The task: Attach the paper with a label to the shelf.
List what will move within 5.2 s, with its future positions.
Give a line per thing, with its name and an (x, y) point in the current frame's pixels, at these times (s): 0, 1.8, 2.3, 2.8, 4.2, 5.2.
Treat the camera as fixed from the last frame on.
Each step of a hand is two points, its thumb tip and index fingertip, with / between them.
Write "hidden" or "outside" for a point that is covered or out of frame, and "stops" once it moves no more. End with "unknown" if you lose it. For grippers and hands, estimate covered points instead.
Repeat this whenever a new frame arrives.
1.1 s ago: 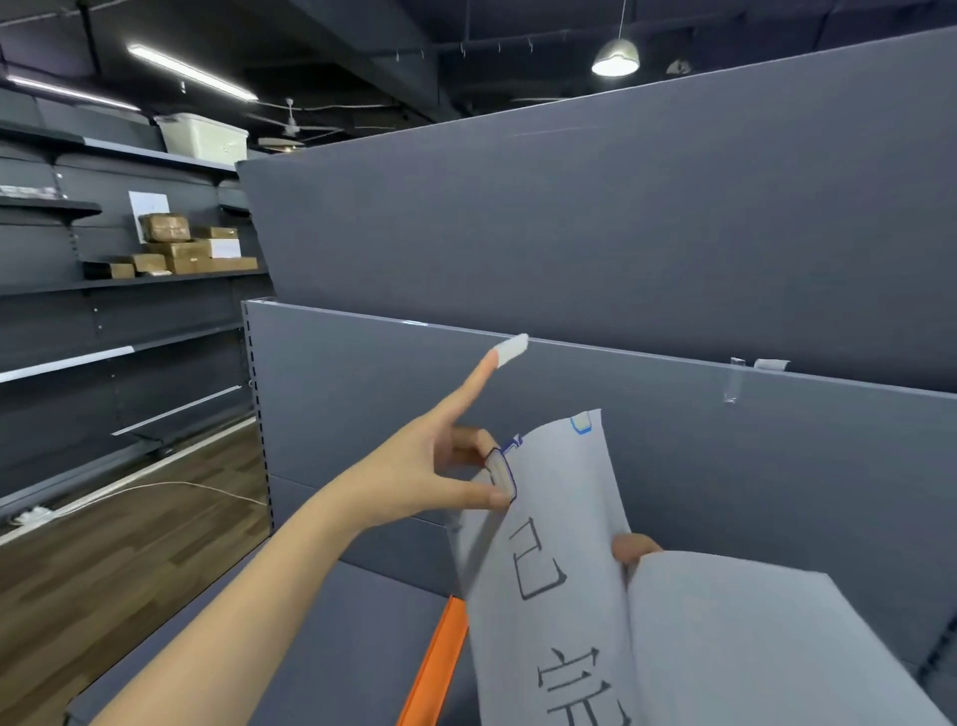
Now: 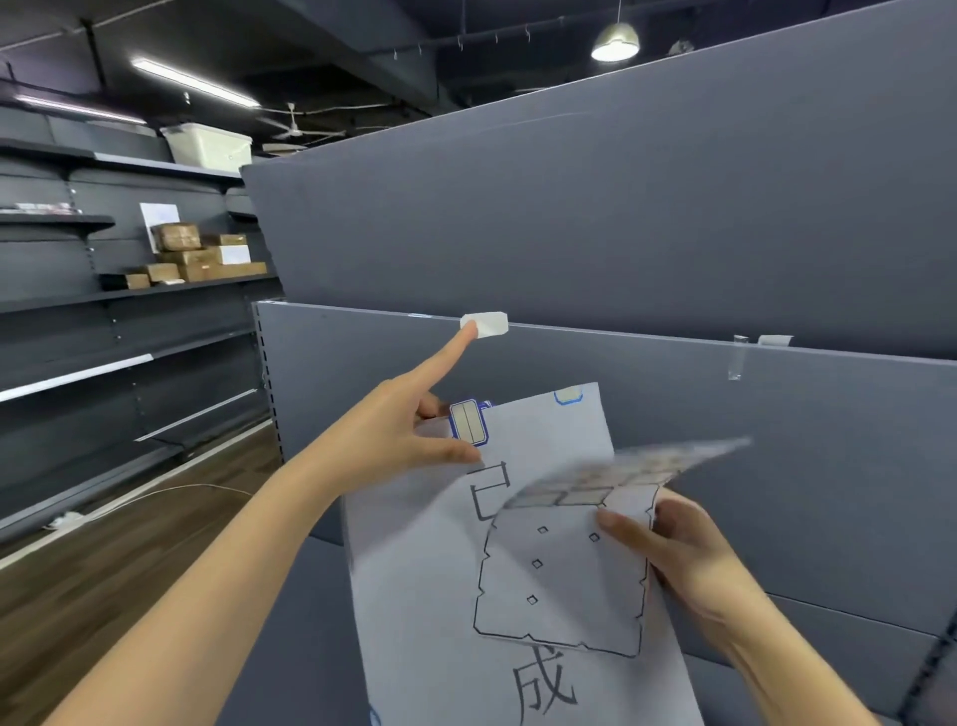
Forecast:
paper sign reading 待处理: hidden (549, 561) (468, 558) (424, 568) (319, 472) (293, 598)
stack of paper signs with label sheet: hidden hidden hidden (593, 572) (507, 538) (527, 552)
small blue-bordered adhesive label: hidden (444, 325) (449, 315) (419, 334) (268, 300) (269, 286)

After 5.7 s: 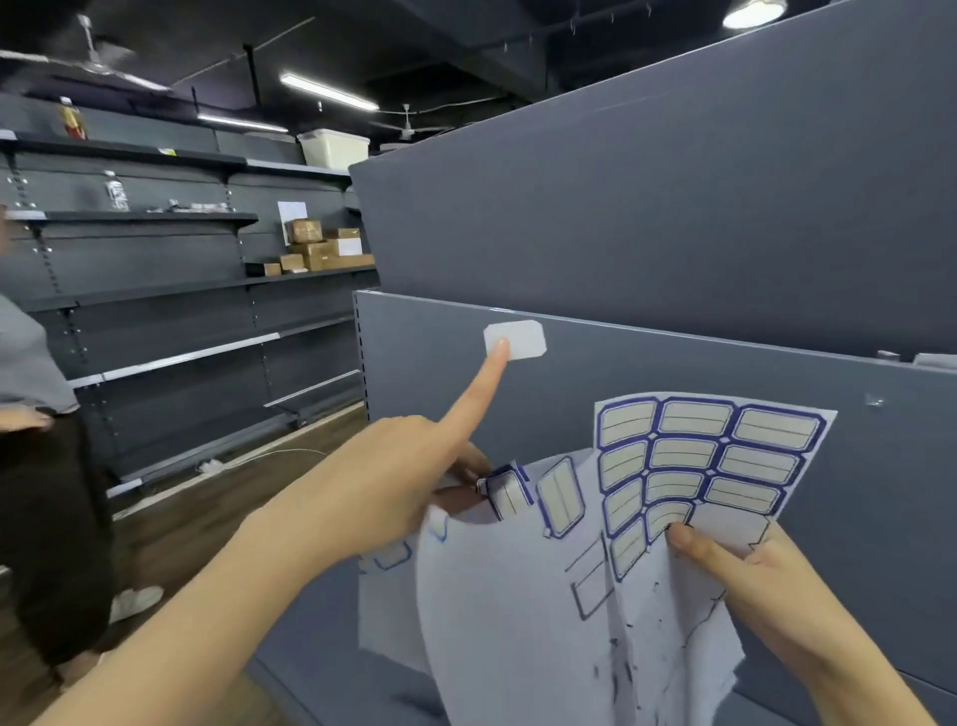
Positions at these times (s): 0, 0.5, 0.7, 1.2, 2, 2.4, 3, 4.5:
paper sign reading 待处理: (392, 606) (315, 619) (313, 612) (292, 613) (371, 600) (342, 594) (417, 520) (476, 565)
paper sign reading 处理中: hidden (426, 615) (435, 592) (497, 568) (567, 577) (548, 578) (688, 551) (552, 364)
stack of paper signs with label sheet: (598, 584) (598, 616) (641, 617) (809, 556) (616, 363) (650, 455) (799, 412) (631, 550)
small blue-bordered adhesive label: (514, 340) (558, 403) (547, 382) (489, 335) (523, 319) (530, 311) (467, 303) (476, 314)
left hand: (446, 474)/(499, 342) (509, 478)/(569, 417) (493, 461)/(549, 356) (445, 426)/(494, 318) (487, 408)/(524, 304) (496, 419)/(523, 288) (443, 412)/(466, 280) (458, 433)/(466, 292)
right hand: (689, 561)/(648, 494) (684, 681)/(637, 597) (712, 645)/(699, 605) (892, 534)/outside (711, 513)/(631, 499) (643, 475)/(594, 519) (764, 431)/(719, 475) (596, 426)/(559, 451)

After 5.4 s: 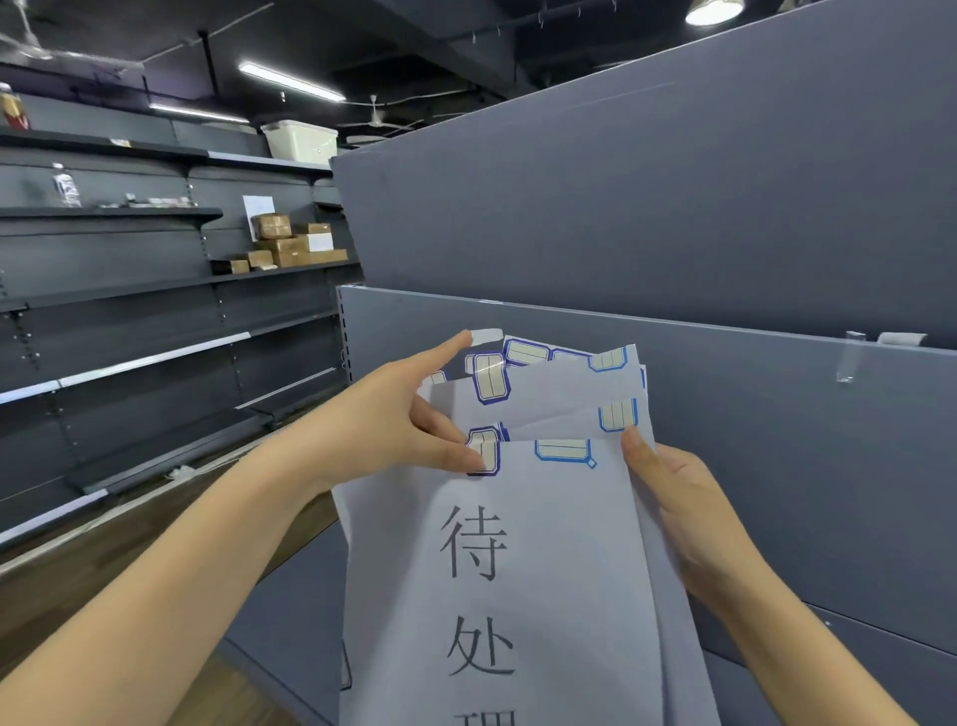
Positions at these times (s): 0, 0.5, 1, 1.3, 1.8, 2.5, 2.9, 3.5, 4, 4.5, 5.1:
paper sign reading 待处理: (493, 599) (502, 614) (507, 606) (503, 575) (503, 552) (516, 534) (509, 524) (525, 532) (541, 528) (538, 523) (534, 512)
paper sign reading 处理中: (553, 389) (552, 394) (593, 382) (558, 362) (564, 347) hidden hidden hidden hidden hidden hidden
stack of paper signs with label sheet: (650, 524) (598, 440) (631, 418) (663, 523) (653, 497) (615, 366) (617, 357) (619, 352) (633, 346) (621, 342) (643, 349)
small blue-bordered adhesive label: (484, 337) (502, 355) (486, 325) (481, 235) (460, 248) (452, 240) (426, 234) (444, 235) (472, 267) (482, 357) (505, 340)
left hand: (489, 459)/(479, 323) (484, 493)/(494, 345) (471, 507)/(483, 318) (499, 427)/(471, 222) (484, 408)/(449, 234) (480, 397)/(436, 228) (463, 356)/(409, 230) (474, 356)/(427, 225) (451, 333)/(465, 252) (487, 348)/(475, 362) (499, 351)/(501, 339)
right hand: (623, 433)/(570, 462) (615, 441)/(575, 481) (659, 413)/(619, 459) (604, 409)/(581, 455) (592, 393)/(674, 294) (599, 406)/(567, 379) (574, 421)/(573, 372) (590, 430)/(580, 381) (605, 423)/(597, 372) (596, 422)/(587, 373) (604, 416)/(602, 362)

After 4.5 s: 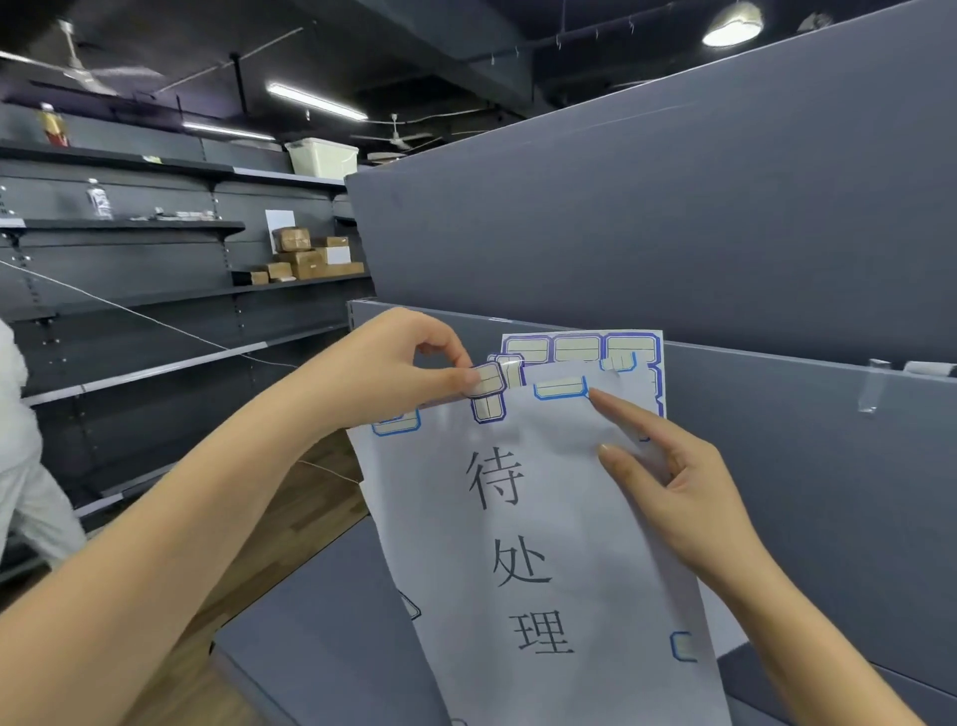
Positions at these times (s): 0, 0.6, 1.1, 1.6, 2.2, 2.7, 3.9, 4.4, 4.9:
paper sign reading 待处理: (538, 554) (534, 542) (534, 554) (543, 535) (571, 529) (591, 504) (654, 566) (661, 561) (516, 481)
stack of paper signs with label sheet: (628, 367) (651, 374) (651, 379) (660, 367) (646, 386) (666, 374) (681, 395) (699, 383) (532, 348)
small blue-bordered adhesive label: (484, 379) (507, 363) (509, 380) (498, 375) (490, 384) (479, 395) (503, 443) (522, 420) (423, 381)
left hand: (489, 370)/(477, 383) (502, 374)/(503, 361) (507, 390)/(474, 334) (496, 384)/(474, 363) (480, 393)/(489, 377) (464, 396)/(481, 394) (515, 451)/(490, 419) (534, 441)/(508, 409) (442, 392)/(433, 392)
right hand: (601, 449)/(591, 398) (610, 442)/(607, 387) (604, 452)/(603, 400) (608, 458)/(609, 403) (629, 483)/(605, 408) (632, 481)/(613, 413) (654, 512)/(649, 449) (650, 488)/(674, 419) (512, 419)/(521, 357)

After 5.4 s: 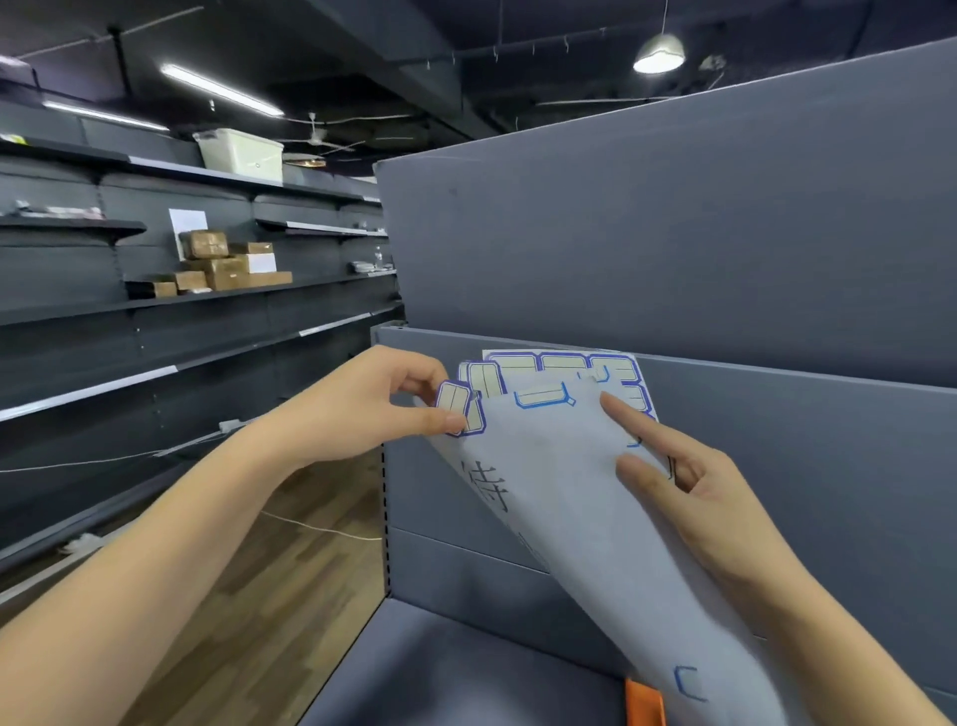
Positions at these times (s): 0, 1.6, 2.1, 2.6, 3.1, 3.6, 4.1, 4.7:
paper sign reading 待处理: (591, 524) (492, 460) (461, 405) (456, 416) (454, 414) (455, 429) (448, 425) (451, 422)
stack of paper signs with label sheet: (606, 382) hidden (548, 516) (556, 525) (561, 526) (567, 527) (569, 519) (575, 513)
small blue-bordered adhesive label: (453, 404) (505, 341) (508, 344) stops
left hand: (479, 426)/(459, 423) (502, 338)/(496, 341) (506, 343)/(499, 342) (511, 334)/(503, 336) (510, 339)/(515, 340) (508, 329)/(515, 336) (517, 332)/(520, 331) (514, 335)/(523, 336)

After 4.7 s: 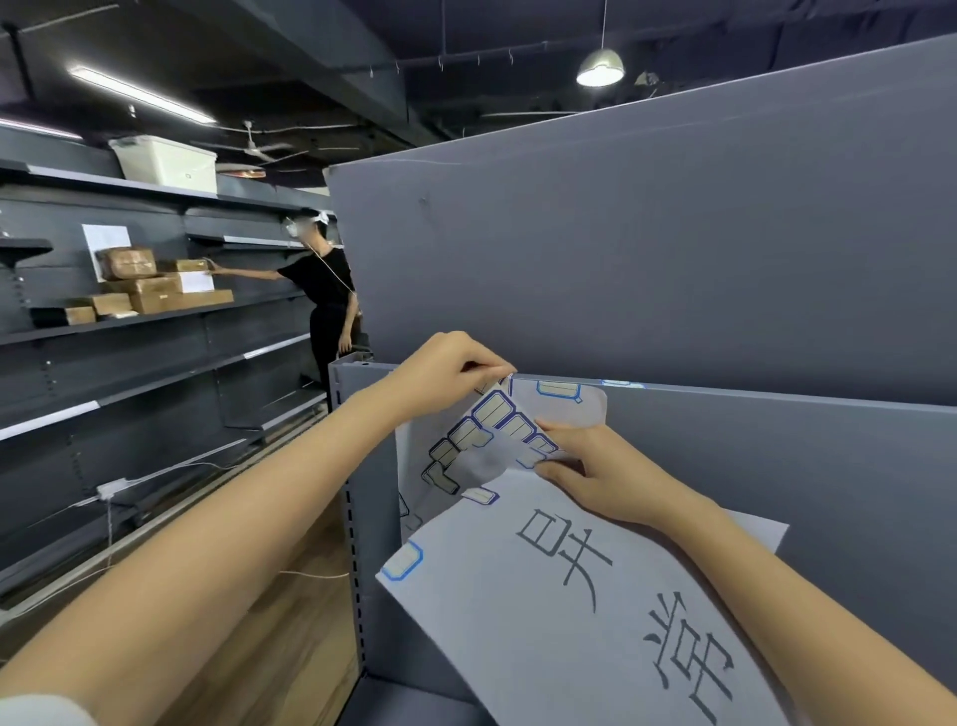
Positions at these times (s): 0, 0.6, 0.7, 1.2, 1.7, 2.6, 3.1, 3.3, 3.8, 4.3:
paper sign reading 待处理: (434, 472) (478, 494) (484, 496) (491, 501) (491, 506) (575, 522) stops
paper sign reading 处理中: hidden (522, 521) (536, 511) (631, 512) (651, 505) outside outside outside outside outside
stack of paper signs with label sheet: (598, 584) (644, 643) (667, 653) (781, 691) (793, 714) outside outside outside outside outside
small blue-bordered adhesive label: (498, 382) (499, 386) (502, 384) (498, 385) (498, 386) (556, 396) stops
left hand: (506, 368)/(514, 368) (497, 377)/(513, 360) (496, 379)/(509, 373) (486, 381)/(506, 365) (473, 371)/(506, 365) outside outside outside outside outside
right hand: (536, 458)/(523, 456) (590, 504)/(572, 508) (615, 502)/(599, 509) (748, 505)/(729, 504) (789, 506)/(762, 482) outside outside outside outside outside

